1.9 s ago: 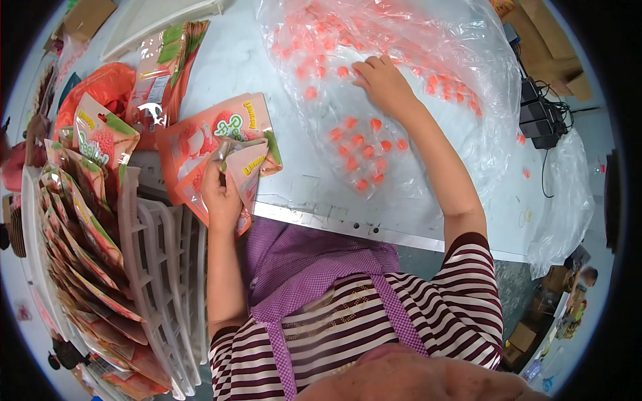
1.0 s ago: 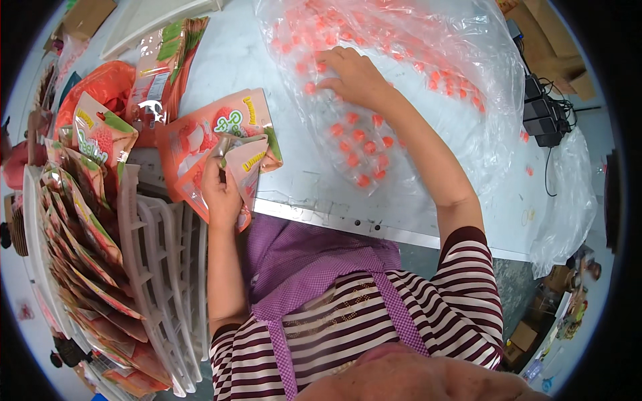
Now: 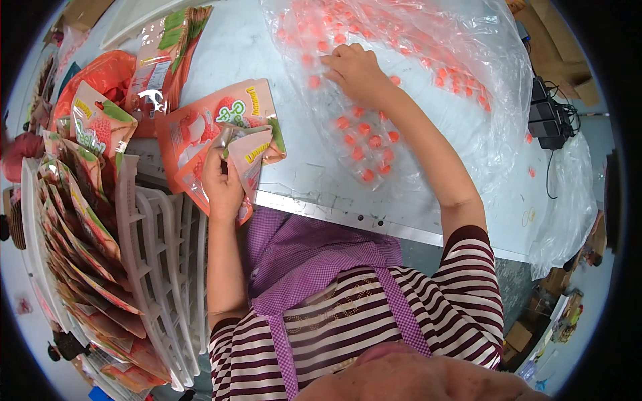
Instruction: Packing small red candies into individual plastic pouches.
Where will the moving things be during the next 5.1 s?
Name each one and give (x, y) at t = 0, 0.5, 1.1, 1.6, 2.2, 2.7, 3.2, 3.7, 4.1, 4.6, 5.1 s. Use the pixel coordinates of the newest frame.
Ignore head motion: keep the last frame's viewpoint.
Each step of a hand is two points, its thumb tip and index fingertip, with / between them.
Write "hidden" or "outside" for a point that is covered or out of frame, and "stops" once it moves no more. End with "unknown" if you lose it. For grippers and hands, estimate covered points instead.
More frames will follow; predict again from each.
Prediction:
pink printed candy pouch: (244, 168) (244, 167) (242, 165) (241, 165) (282, 158) (297, 152) (290, 154) (305, 174) (302, 197) (297, 173) (308, 176)
handful of wrapped red candies: (356, 124) (356, 124) (360, 122) (352, 117) (367, 111) (361, 106) (349, 122) hidden hidden hidden hidden
handful of wrapped red candies: (375, 156) (375, 156) (375, 156) (375, 156) (375, 156) (375, 156) (375, 156) (371, 154) (367, 153) (362, 151) (358, 143)
left hand: (230, 155)/(228, 157) (231, 154)/(229, 158) (228, 151)/(228, 153) (226, 152)/(228, 152) (312, 154)/(307, 146) (334, 138)/(333, 124) (332, 139)/(333, 130) (324, 148)/(324, 142) (317, 164)/(316, 160) (279, 164)/(267, 160) (291, 169)/(281, 163)
right hand: (330, 73)/(324, 60) (319, 87)/(314, 73) (362, 117)/(351, 89) (335, 143)/(329, 108) (354, 101)/(356, 102) (368, 87)/(359, 80) (349, 113)/(336, 109) (342, 207)/(338, 145) (342, 222)/(324, 173) (358, 191)/(350, 138) (350, 175)/(350, 127)

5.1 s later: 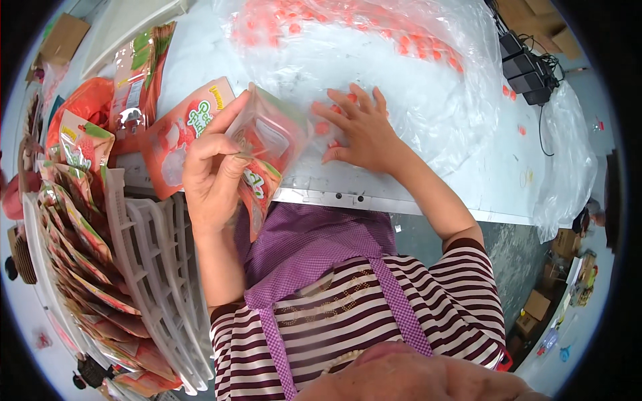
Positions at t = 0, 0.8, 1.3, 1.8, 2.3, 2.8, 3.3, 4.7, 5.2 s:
pink printed candy pouch: (263, 155) (258, 156) (266, 132) (263, 125) (295, 144) (298, 144) (271, 163) (300, 153) (311, 227)
handful of wrapped red candies: (333, 125) (327, 120) (333, 118) (338, 119) (352, 86) (327, 104) hidden hidden hidden
single wrapped red candy: hidden hidden hidden hidden hidden (396, 116) (396, 116) (360, 106) hidden
left hand: (245, 152)/(235, 148) (233, 152)/(228, 152) (230, 125)/(224, 137) (245, 133)/(245, 135) (307, 134)/(305, 128) (306, 127)/(303, 124) (263, 153)/(251, 150) (280, 147)/(276, 149) (314, 199)/(300, 189)
right hand: (326, 156)/(316, 109) (320, 146)/(320, 129) (304, 139)/(315, 131) (326, 130)/(330, 126) (364, 66)/(357, 73) (331, 103)/(330, 90) (295, 231)/(280, 142) (353, 130)/(347, 121) (343, 234)/(350, 222)

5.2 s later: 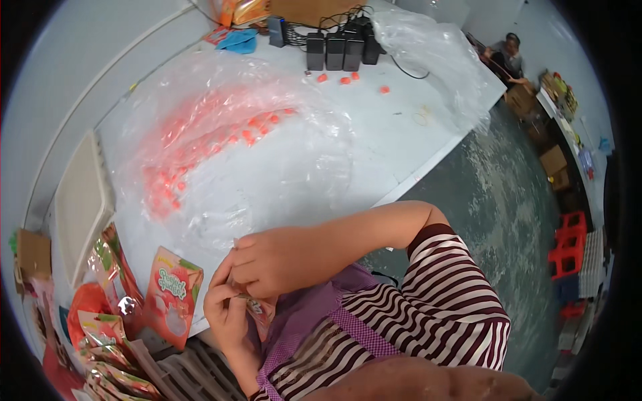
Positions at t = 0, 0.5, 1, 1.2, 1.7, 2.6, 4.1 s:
pink printed candy pouch: (258, 309) (287, 324) (273, 309) (251, 320) (243, 297) (221, 302) (241, 364)
left hand: (244, 291)/(234, 291) (275, 303)/(266, 304) (250, 314)/(240, 309) (213, 312)/(210, 315) (189, 317)/(185, 286) (218, 330)/(210, 322) (243, 367)/(224, 367)
right hand: (270, 299)/(269, 289) (310, 324)/(304, 314) (305, 322)/(286, 321) (275, 281)/(253, 247) (257, 283)/(260, 275) (232, 264)/(236, 264) (223, 341)/(223, 348)

